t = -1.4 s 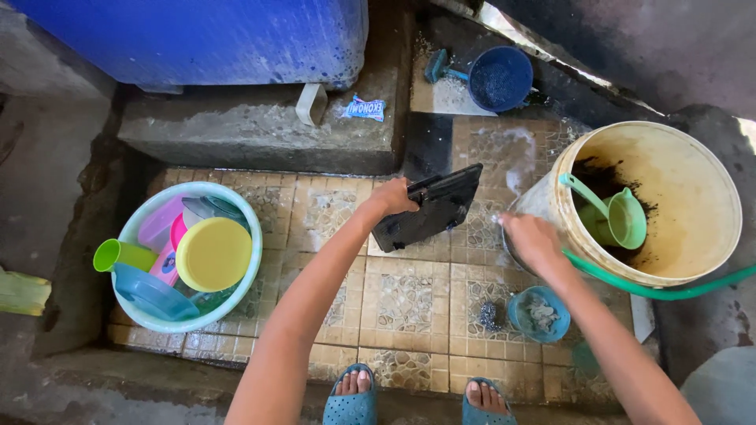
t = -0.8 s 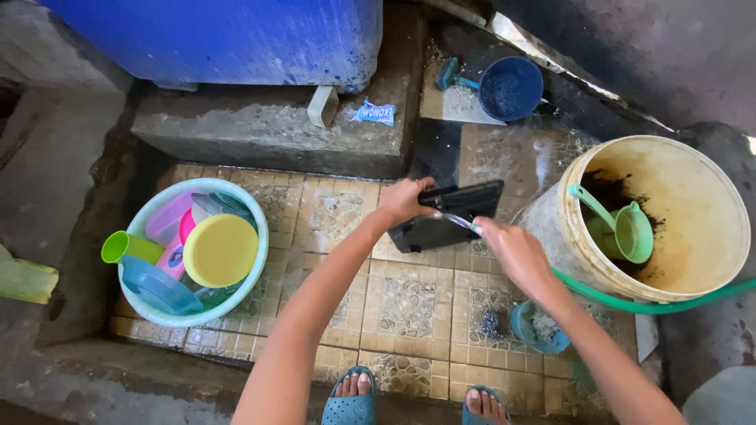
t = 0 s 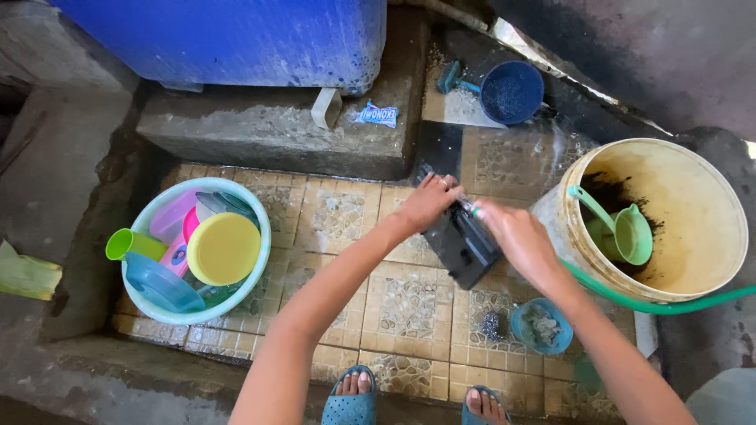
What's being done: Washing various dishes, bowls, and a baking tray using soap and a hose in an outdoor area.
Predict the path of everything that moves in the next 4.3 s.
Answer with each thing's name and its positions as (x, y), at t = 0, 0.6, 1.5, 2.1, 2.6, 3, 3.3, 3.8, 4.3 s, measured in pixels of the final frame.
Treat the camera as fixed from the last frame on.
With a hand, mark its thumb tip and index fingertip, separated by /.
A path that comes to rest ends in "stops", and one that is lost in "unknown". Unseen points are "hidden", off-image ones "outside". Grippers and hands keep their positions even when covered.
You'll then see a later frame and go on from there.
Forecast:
black baking tray: (458, 236) (431, 237) (436, 222) stops
green garden hose: (626, 303) (615, 299) (636, 298) (637, 300) (632, 301) (607, 297) (596, 295) (595, 297) (607, 295)
left hand: (444, 208)/(463, 195) (460, 209)/(470, 189) (441, 193)/(445, 183) (444, 199)/(448, 189) (446, 200)/(451, 189) (450, 199)/(455, 190) stops
right hand: (482, 214)/(477, 204) (468, 227)/(461, 215) (503, 208)/(498, 198) (507, 205)/(506, 197) (498, 209)/(495, 200) (460, 226)/(454, 214) (444, 240)/(438, 229) (441, 241)/(435, 227) (468, 239)/(464, 233)

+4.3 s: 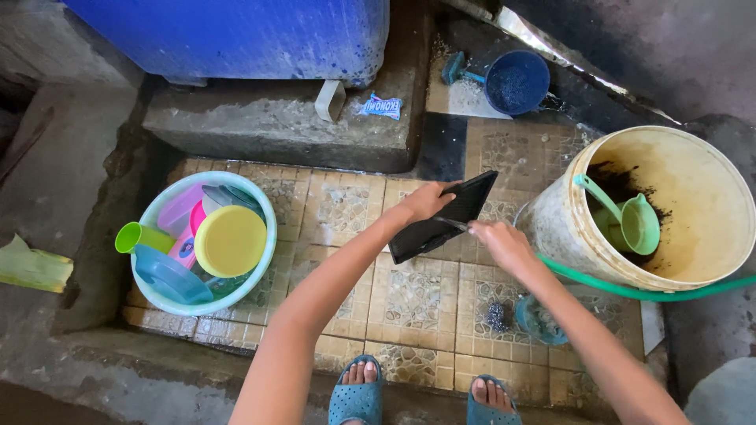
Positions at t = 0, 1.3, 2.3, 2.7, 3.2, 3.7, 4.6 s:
black baking tray: (442, 217) (413, 223) (424, 245) (425, 246) (433, 250) (436, 249) (416, 229)
green garden hose: (614, 289) (656, 199) (592, 204) (597, 201) (620, 214) stops
left hand: (455, 197)/(462, 180) (397, 203)/(389, 203) (366, 254)/(369, 256) (365, 259)/(369, 259) (374, 258)/(376, 256) (371, 257)/(374, 255) (362, 245)/(362, 243)
right hand: (473, 234)/(469, 228) (483, 191)/(470, 180) (448, 228)/(431, 213) (454, 229)/(462, 217) (480, 235)/(489, 216) (429, 247)/(424, 215) (465, 226)/(473, 196)

